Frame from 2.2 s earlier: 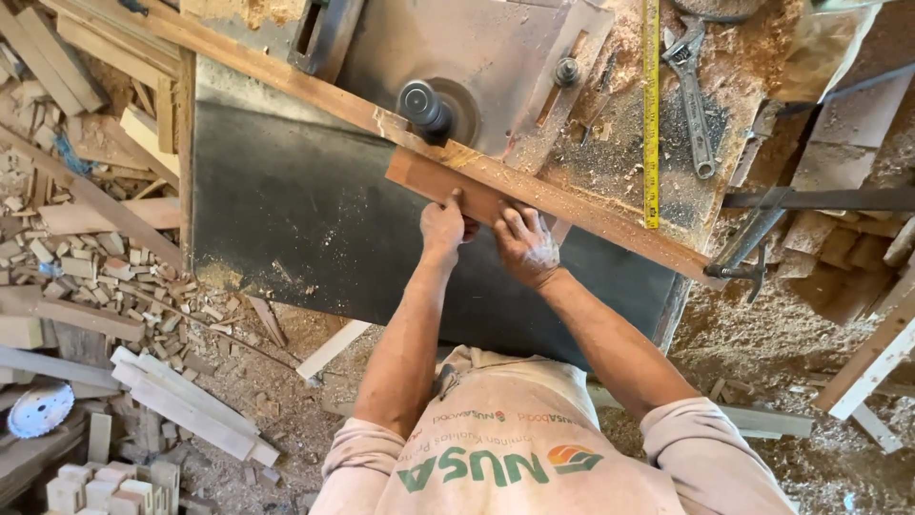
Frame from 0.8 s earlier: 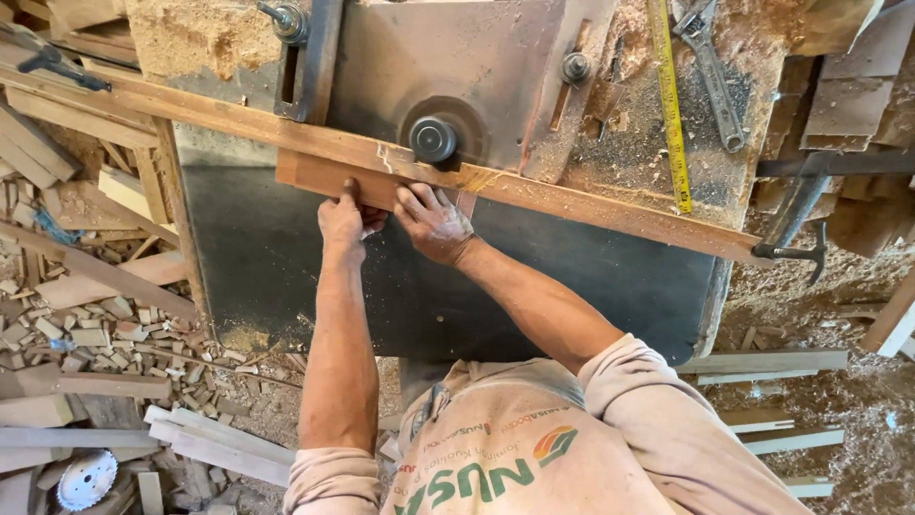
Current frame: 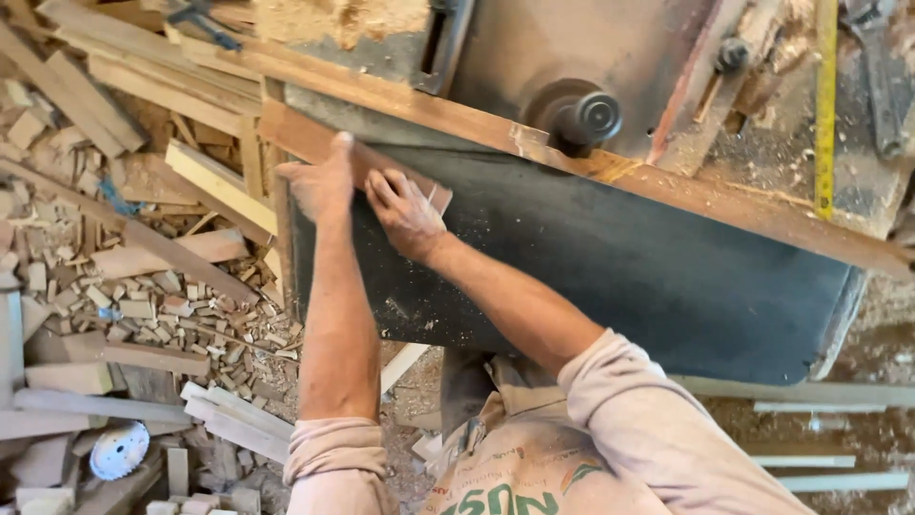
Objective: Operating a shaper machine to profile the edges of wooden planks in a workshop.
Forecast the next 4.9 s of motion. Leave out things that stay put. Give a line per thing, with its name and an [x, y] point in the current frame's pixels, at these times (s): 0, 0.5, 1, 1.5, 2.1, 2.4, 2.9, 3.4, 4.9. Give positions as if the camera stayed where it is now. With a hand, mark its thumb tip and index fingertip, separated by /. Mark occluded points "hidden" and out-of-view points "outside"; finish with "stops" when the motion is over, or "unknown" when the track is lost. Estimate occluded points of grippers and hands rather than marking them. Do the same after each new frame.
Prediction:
short reddish-brown wooden plank: [355, 160] [354, 248] [684, 326] [765, 301] [754, 258] [740, 248] [682, 222] [650, 210] [495, 159]
left hand: [346, 138]/[296, 166] [359, 246]/[327, 232] [643, 367]/[633, 302] [753, 332]/[728, 313] [722, 241]/[726, 274] [700, 231]/[698, 260] [651, 209]/[646, 237] [612, 192]/[610, 223] [461, 142]/[464, 170]
right hand: [383, 201]/[367, 187] [637, 295]/[658, 272] [810, 379]/[908, 359] [780, 338]/[828, 295] [751, 275]/[762, 261] [740, 268]/[745, 254] [690, 245]/[694, 234] [662, 232]/[659, 223] [523, 181]/[508, 172]

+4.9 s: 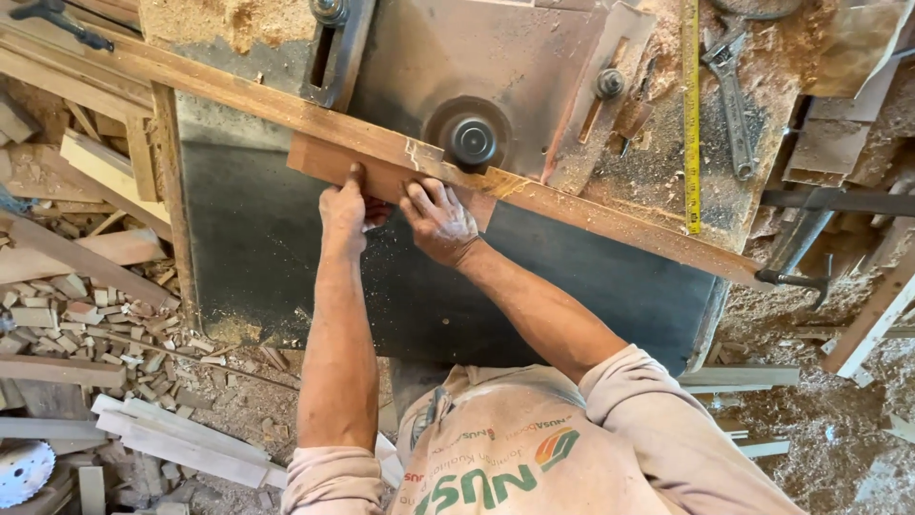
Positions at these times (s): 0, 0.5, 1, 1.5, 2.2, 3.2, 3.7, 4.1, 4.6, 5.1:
short reddish-brown wooden plank: [389, 182] [330, 157] [267, 175] [147, 369] [39, 4] [39, 4] [39, 4] [39, 4] [39, 4] hidden
long pale wooden plank with tenons: [342, 360] [342, 360] [342, 360] [342, 360] [342, 360] [342, 360] [345, 349] [261, 378] [77, 444] outside
left hand: [358, 163]/[366, 189] [274, 146]/[295, 170] [187, 247]/[205, 254] [82, 380]/[102, 407] outside [366, 347]/[374, 356] [348, 333]/[354, 355] [266, 386]/[264, 368] [94, 442]/[89, 409] outside/[120, 485]
right hand: [417, 203]/[402, 195] [339, 195]/[327, 187] [230, 254]/[223, 228] [142, 255]/[118, 232] [137, 235]/[129, 214] unknown

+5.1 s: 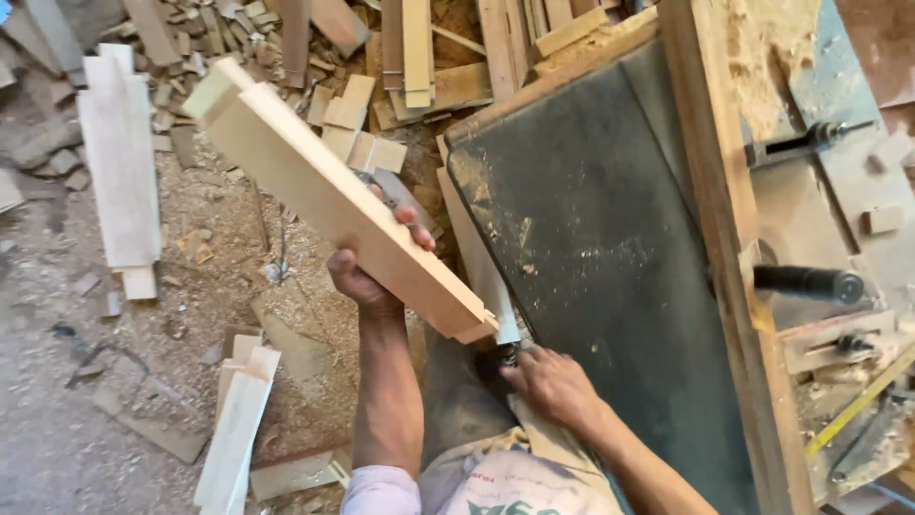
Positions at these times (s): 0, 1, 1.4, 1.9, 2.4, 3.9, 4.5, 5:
long pale wooden plank with tenons: [343, 203] [553, 385] [564, 389] [582, 418] [627, 451] [661, 447] [664, 456] [671, 456]
left hand: [347, 256]/[374, 183] [476, 336]/[489, 335] [501, 351]/[505, 352] [495, 386]/[530, 353] [543, 395]/[599, 398] [569, 372]/[588, 366] [601, 376]/[617, 373] [609, 375]/[625, 368]
right hand: [506, 375]/[519, 364] [605, 450]/[627, 409] [617, 454]/[639, 414] [631, 456]/[653, 444] [661, 493]/[692, 475] [704, 507]/[759, 500] outside outside

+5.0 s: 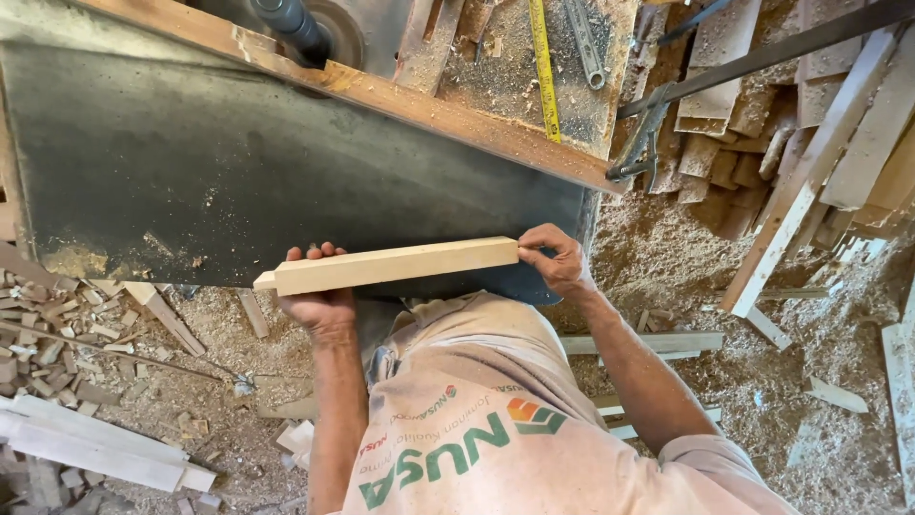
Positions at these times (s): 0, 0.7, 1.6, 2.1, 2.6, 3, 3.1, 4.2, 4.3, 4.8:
long pale wooden plank with tenons: [393, 266] [411, 246] [483, 176] [487, 168] [485, 168] [438, 156] [430, 154] [363, 128] [356, 126] [321, 110]
left hand: [283, 274]/[291, 253] [286, 263]/[311, 241] [462, 170]/[471, 199] [450, 161]/[464, 194] [462, 161]/[470, 193] [412, 147]/[429, 179] [406, 145]/[422, 175] [325, 110]/[344, 142] [319, 108]/[337, 140] [284, 98]/[304, 130]
right hand: [516, 249]/[518, 244] [478, 269]/[486, 227] [536, 219]/[544, 202] [534, 212]/[534, 198] [537, 211]/[537, 196] [490, 195]/[488, 181] [483, 193]/[481, 179] [412, 163]/[406, 148] [406, 162]/[401, 148] [372, 144]/[364, 133]

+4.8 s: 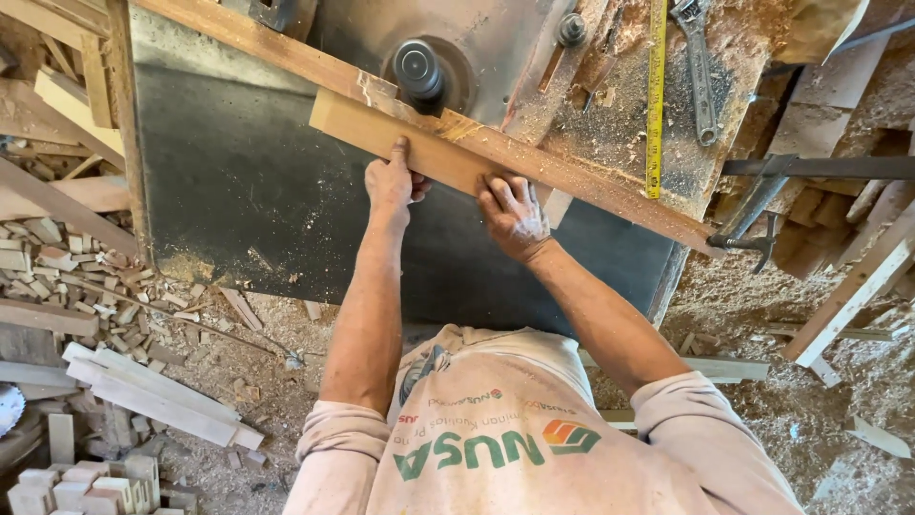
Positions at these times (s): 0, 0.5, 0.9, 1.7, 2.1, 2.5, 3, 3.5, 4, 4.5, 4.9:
long pale wooden plank with tenons: [436, 154] [397, 139] [360, 123] [290, 93] [245, 73] [149, 58] [127, 169] [335, 290] [559, 299] [584, 256] [569, 232]
left hand: [400, 138]/[412, 168] [360, 119]/[373, 150] [324, 102]/[336, 136] [255, 71]/[269, 109] [210, 53]/[227, 90] [152, 38]/[124, 75] [143, 177]/[133, 158] [319, 348]/[310, 283] [576, 359]/[601, 319] [577, 316]/[563, 313] [546, 229]/[546, 253]
right hand: [484, 194]/[478, 183] [450, 177]/[434, 162] [420, 165]/[401, 146] [346, 130]/[332, 120] [303, 113]/[287, 104] [204, 122]/[187, 103] [262, 299]/[248, 283] [341, 368]/[336, 342] [607, 357]/[608, 321] [628, 318]/[646, 280] [613, 275]/[629, 259]

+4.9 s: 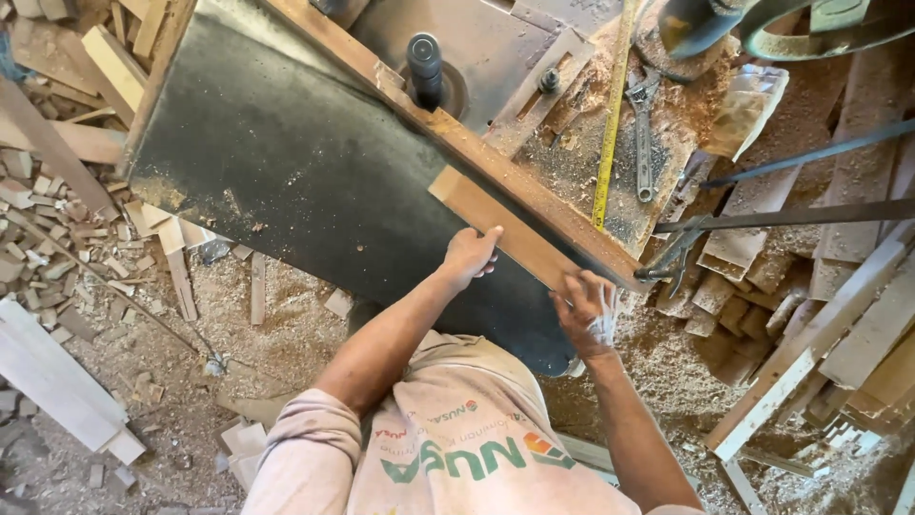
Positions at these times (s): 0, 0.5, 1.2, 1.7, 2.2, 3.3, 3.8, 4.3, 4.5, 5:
long pale wooden plank with tenons: [518, 239] [520, 221] [488, 199] [471, 184] [451, 168] [397, 127] [370, 107] [344, 85] [331, 74] [297, 52]
left hand: [497, 228]/[494, 252] [487, 202]/[489, 229] [461, 175]/[461, 205] [443, 162]/[448, 193] [420, 143]/[427, 174] [369, 105]/[373, 135] [374, 113]/[374, 140] [343, 89]/[348, 115] [334, 80]/[336, 106] [305, 63]/[310, 90]
right hand: [549, 292]/[565, 276] [547, 268]/[556, 257] [517, 245]/[526, 231] [502, 230]/[508, 217] [479, 212]/[485, 199] [428, 158]/[429, 161] [398, 142]/[397, 137] [374, 121]/[370, 115] [362, 108]/[359, 109] [333, 88]/[329, 93]

